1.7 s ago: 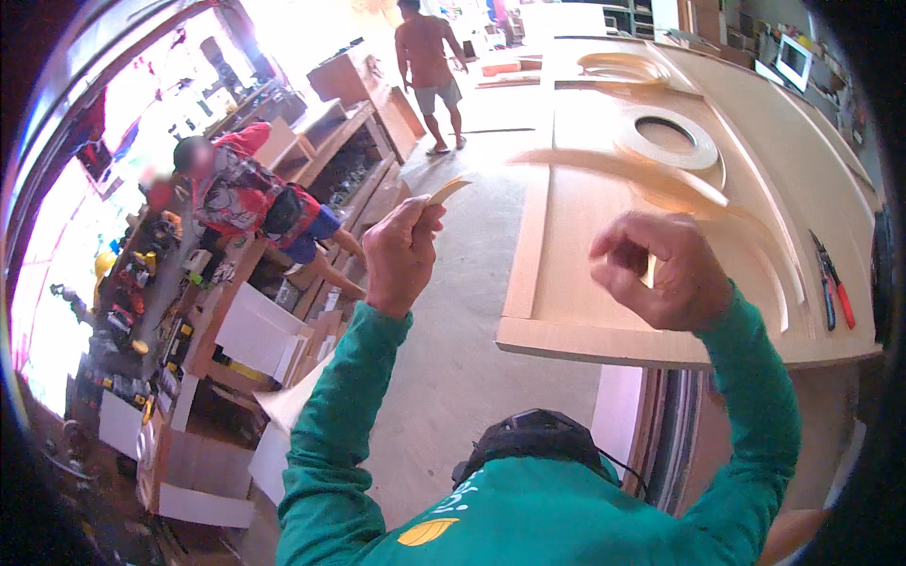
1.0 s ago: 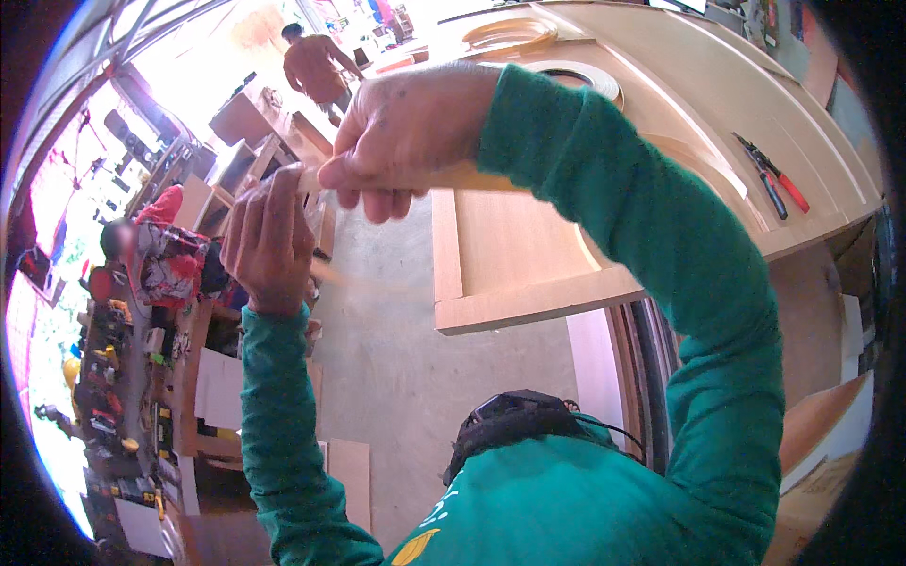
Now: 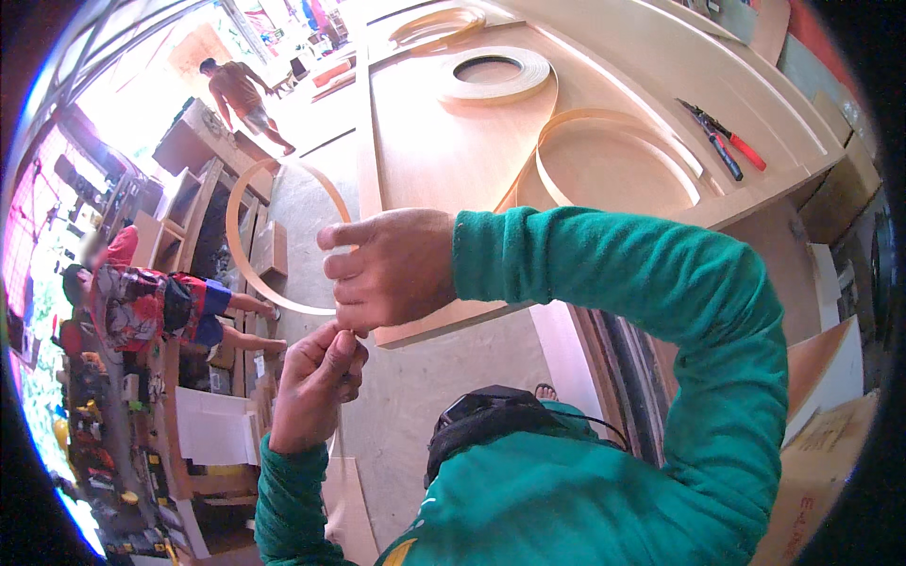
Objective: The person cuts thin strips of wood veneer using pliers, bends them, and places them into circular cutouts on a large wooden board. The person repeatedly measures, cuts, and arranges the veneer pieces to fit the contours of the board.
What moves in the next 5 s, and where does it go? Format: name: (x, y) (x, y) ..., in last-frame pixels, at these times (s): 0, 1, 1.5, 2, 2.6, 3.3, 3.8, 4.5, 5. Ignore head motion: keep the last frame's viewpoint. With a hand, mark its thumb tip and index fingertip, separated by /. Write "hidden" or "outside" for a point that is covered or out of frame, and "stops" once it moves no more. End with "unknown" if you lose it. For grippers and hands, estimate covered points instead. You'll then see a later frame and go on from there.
red-handled tin snips: (726, 134) (718, 130) (718, 122) (758, 180) (513, 414) (496, 421) (481, 420) (486, 417) (486, 409)
short curved veneer strip: (255, 276) (202, 316) (186, 390) (242, 427) (288, 476) (300, 472) (309, 468) (307, 456) (309, 458)
left hand: (343, 329)/(368, 330) (385, 264)/(386, 263) (385, 270)/(379, 263) (367, 296)/(359, 276) (374, 385)/(367, 361) (382, 401)/(373, 375) (386, 395)/(375, 368) (386, 393)/(378, 364) (389, 391)/(379, 362)
right hand: (356, 304)/(363, 299) (720, 157)/(734, 135) (736, 145)/(744, 154) (754, 238)/(727, 207) (550, 486)/(519, 433) (510, 502)/(494, 446) (494, 500)/(478, 442) (495, 490)/(498, 428) (499, 478)/(508, 431)

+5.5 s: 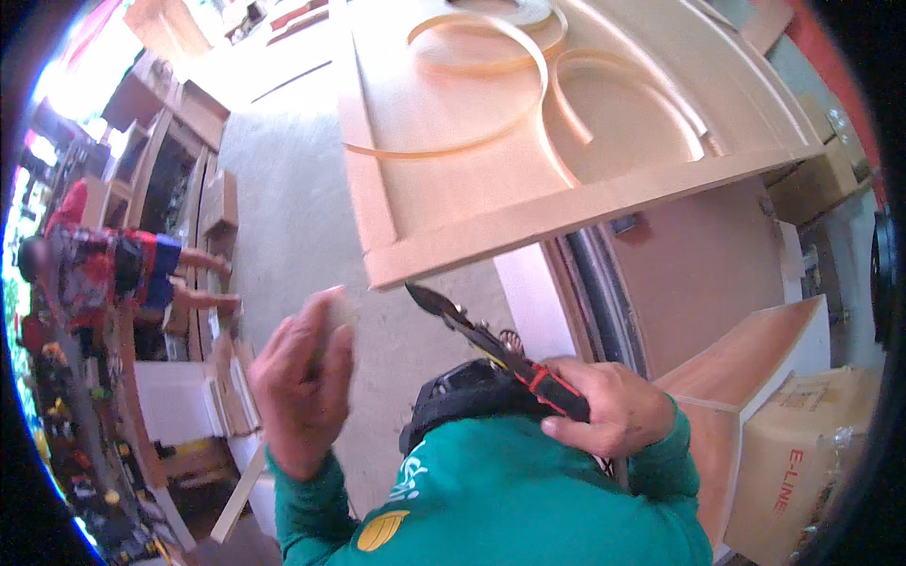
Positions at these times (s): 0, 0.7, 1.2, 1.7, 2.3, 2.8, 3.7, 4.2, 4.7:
red-handled tin snips: (504, 354) (817, 211) (804, 195) (729, 77) (713, 75) (707, 75) (704, 86) hidden hidden
roll of veneer edge banding: (495, 8) (495, 8) (495, 8) (495, 8) (495, 1) outside (443, 11) (131, 130) (380, 476)
short curved veneer strip: (259, 464) outside (669, 125) (610, 41) hidden hidden hidden hidden hidden
left hand: (340, 332)/(326, 294) outside (538, 103)/(559, 100) (484, 102)/(533, 78) (458, 45)/(469, 24) (508, 50)/(476, 27) (508, 42)/(461, 39) (258, 192)/(204, 182) (372, 453)/(360, 454)
right hand: (554, 426)/(544, 372) (769, 300)/(753, 238) (773, 266)/(767, 230) (728, 118)/(746, 104) (704, 114)/(727, 103) stops

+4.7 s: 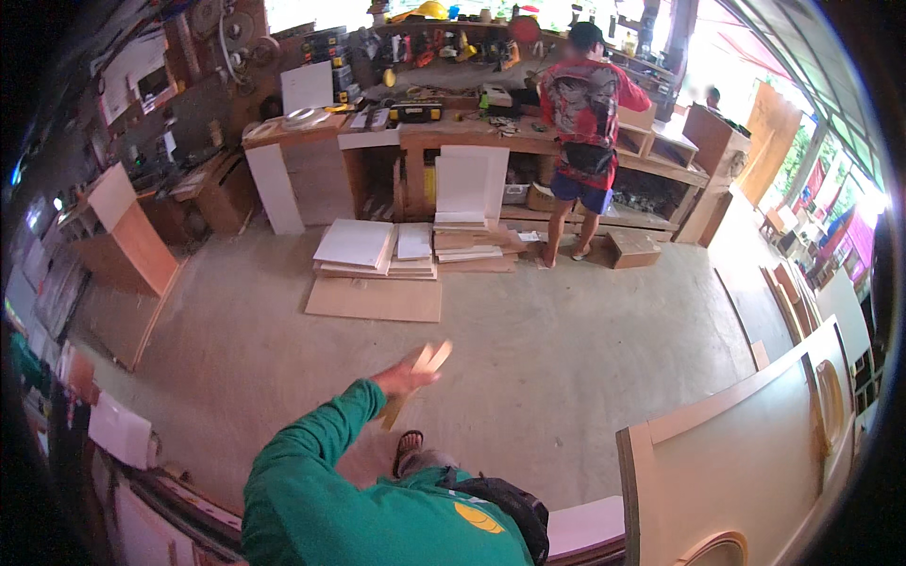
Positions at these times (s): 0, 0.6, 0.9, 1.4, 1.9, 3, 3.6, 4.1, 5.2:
roll of veneer edge banding: (418, 379) (349, 424) (347, 367) (365, 305) (383, 252) hidden hidden hidden (440, 97)
left hand: (439, 379)/(432, 364) (358, 432)/(346, 434) (351, 390)/(348, 371) (372, 346)/(361, 361) (387, 265)/(375, 278) (493, 119)/(489, 115) (489, 183)/(486, 187) (489, 246)/(478, 245) (584, 283)/(573, 282)
right hand: outside (670, 414)/(712, 378) (496, 242)/(468, 201) (529, 139)/(495, 133) (501, 110)/(481, 128) (446, 289)/(429, 303) (418, 307)/(401, 316) (472, 329)/(462, 344) (734, 376)/(743, 384)

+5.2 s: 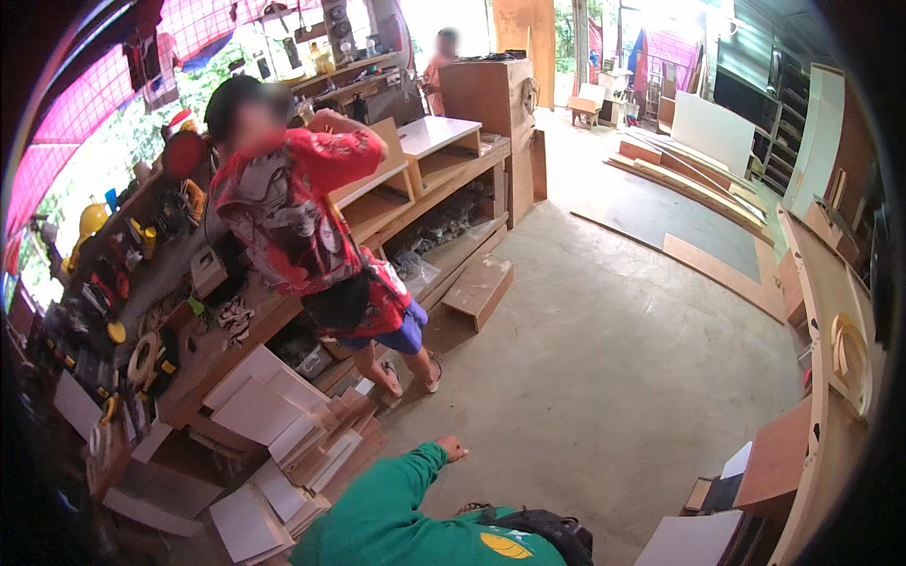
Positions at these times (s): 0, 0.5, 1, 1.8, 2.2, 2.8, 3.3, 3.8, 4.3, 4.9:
bunch of short curved veneer strips: hidden hidden hidden (741, 163) (819, 202) (822, 270) (821, 254) (815, 228) stops
bunch of long coiled veneer strips: (849, 361) (849, 361) (849, 361) (849, 361) (849, 361) (848, 346) (847, 320) (846, 297) (846, 274) (837, 231)
long curved veneer strip: hidden hidden hidden hidden hidden hidden hidden (863, 286) (872, 225) (863, 199)
left hand: (469, 454)/(456, 456) (529, 450)/(517, 452) (634, 265)/(633, 271) (750, 165)/(749, 190) (811, 208)/(804, 211) (813, 274)/(812, 270) (817, 260)/(824, 254) (847, 277)/(838, 282) (855, 222)/(858, 228) (846, 204)/(850, 211)
right hand: (748, 533)/(762, 524) (808, 471)/(816, 463) unknown

